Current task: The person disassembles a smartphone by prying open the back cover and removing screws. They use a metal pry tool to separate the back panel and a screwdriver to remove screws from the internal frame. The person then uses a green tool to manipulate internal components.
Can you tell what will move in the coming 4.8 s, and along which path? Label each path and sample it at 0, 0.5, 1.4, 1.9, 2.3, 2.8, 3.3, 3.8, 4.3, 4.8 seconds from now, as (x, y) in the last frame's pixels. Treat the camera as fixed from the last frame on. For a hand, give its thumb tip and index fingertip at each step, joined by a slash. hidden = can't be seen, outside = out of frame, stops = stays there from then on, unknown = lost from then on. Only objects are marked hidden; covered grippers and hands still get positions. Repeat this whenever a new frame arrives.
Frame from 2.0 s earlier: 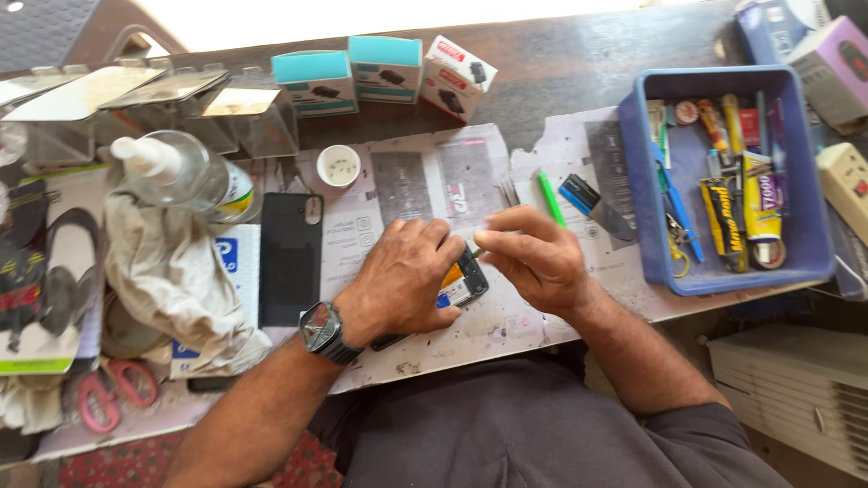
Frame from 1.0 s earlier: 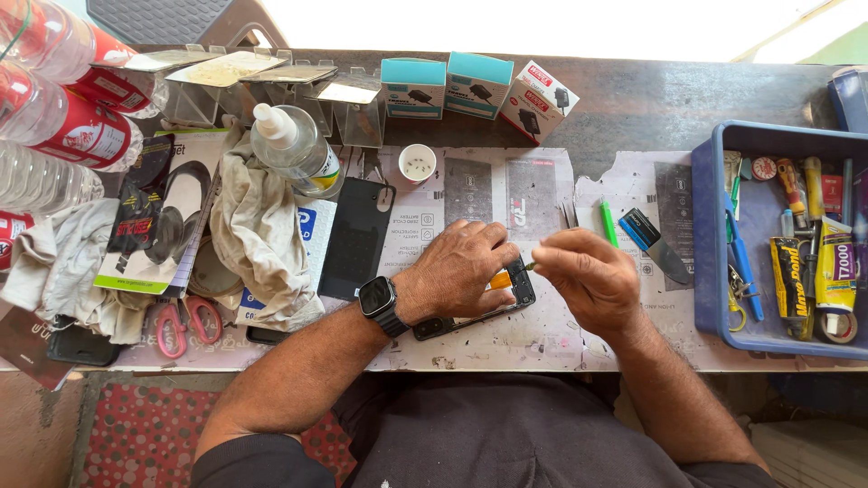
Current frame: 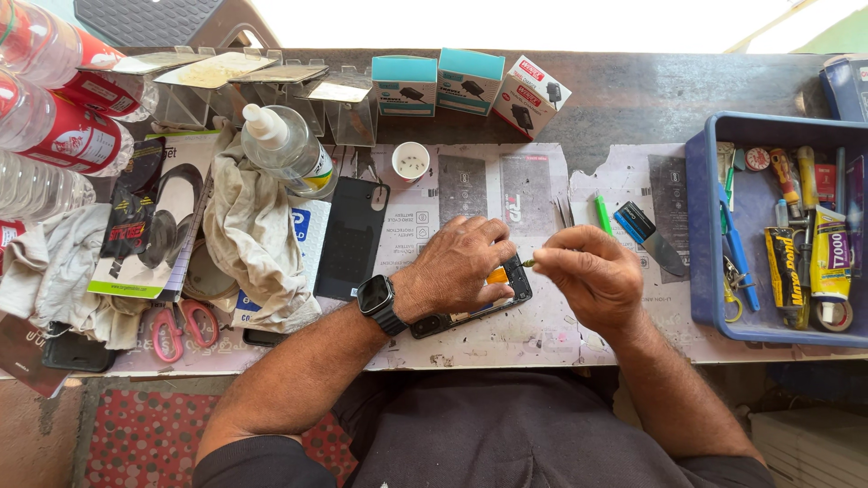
green precision screwdriver: (536, 262) (535, 263) (537, 261) (539, 264) (543, 270) (543, 268) (560, 269) (559, 270) (579, 270) (584, 269)
left hand: (511, 298)/(512, 254) (511, 297)/(514, 253) (512, 298)/(514, 253) (511, 301)/(517, 259) (514, 305)/(514, 263) (515, 305)/(515, 263) (515, 291)/(515, 263) (515, 295)/(515, 264) (490, 247)/(494, 252) (416, 183)/(424, 171)
right hand: (539, 264)/(538, 250) (539, 267)/(535, 256) (540, 266)/(540, 250) (537, 270)/(538, 254) (534, 272)/(540, 253) (547, 272)/(550, 259) (557, 273)/(570, 254) (558, 274)/(573, 255) (591, 278)/(614, 255) (601, 273)/(625, 251)

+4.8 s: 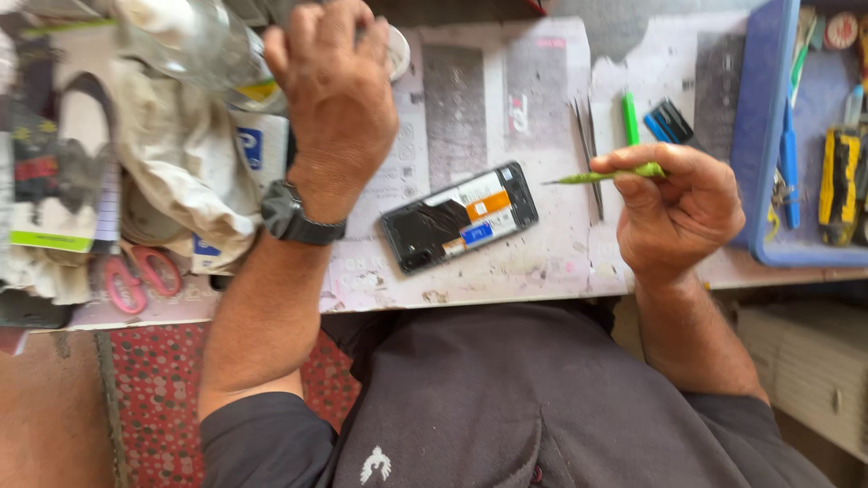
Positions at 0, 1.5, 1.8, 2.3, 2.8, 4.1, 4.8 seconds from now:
green precision screwdriver: (605, 175) (552, 198) (551, 193) (552, 195) (543, 198) (543, 191) (552, 183)
left hand: (380, 60)/(390, 40) (497, 245)/(511, 168) (490, 237)/(507, 167) stops
right hand: (626, 179)/(664, 150) (540, 222)/(563, 193) (550, 203)/(557, 188) (545, 202)/(554, 180) (542, 203)/(544, 181) (543, 204)/(545, 184) (553, 195)/(558, 173)

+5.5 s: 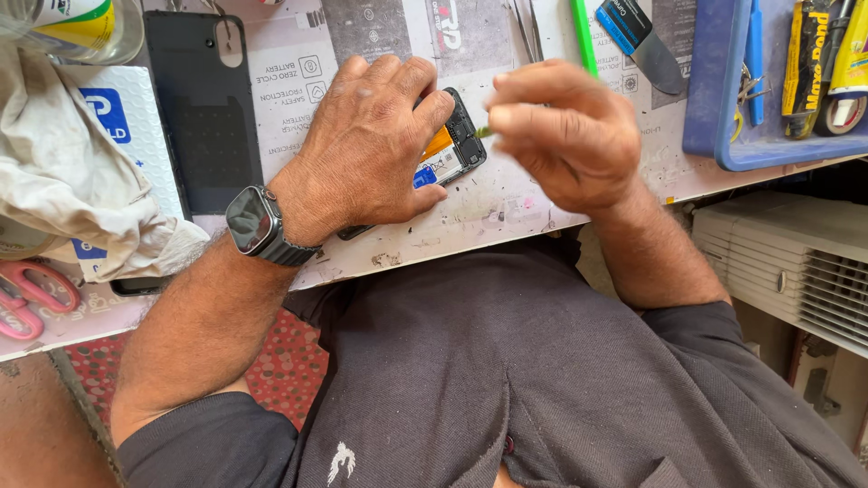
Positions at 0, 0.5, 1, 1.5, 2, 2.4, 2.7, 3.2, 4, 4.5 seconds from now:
green precision screwdriver: (490, 130) (488, 131) (488, 136) (501, 128) (507, 132) (527, 126) (543, 109) (521, 140) (504, 136) (486, 143)
left hand: (440, 193)/(442, 105) (440, 193)/(442, 109) (439, 192)/(440, 110) (451, 177)/(449, 113) (453, 174)/(447, 119) (436, 109)/(430, 113) outside (389, 112)/(367, 54) (448, 197)/(446, 109) (447, 196)/(443, 110)
right hand: (493, 146)/(497, 119) (495, 147)/(495, 128) (496, 152)/(497, 124) (517, 125)/(523, 102) (515, 133)/(529, 104) (560, 131)/(588, 98) (580, 111)/(612, 69) (527, 143)/(555, 107) (502, 143)/(530, 107) (485, 149)/(499, 118)

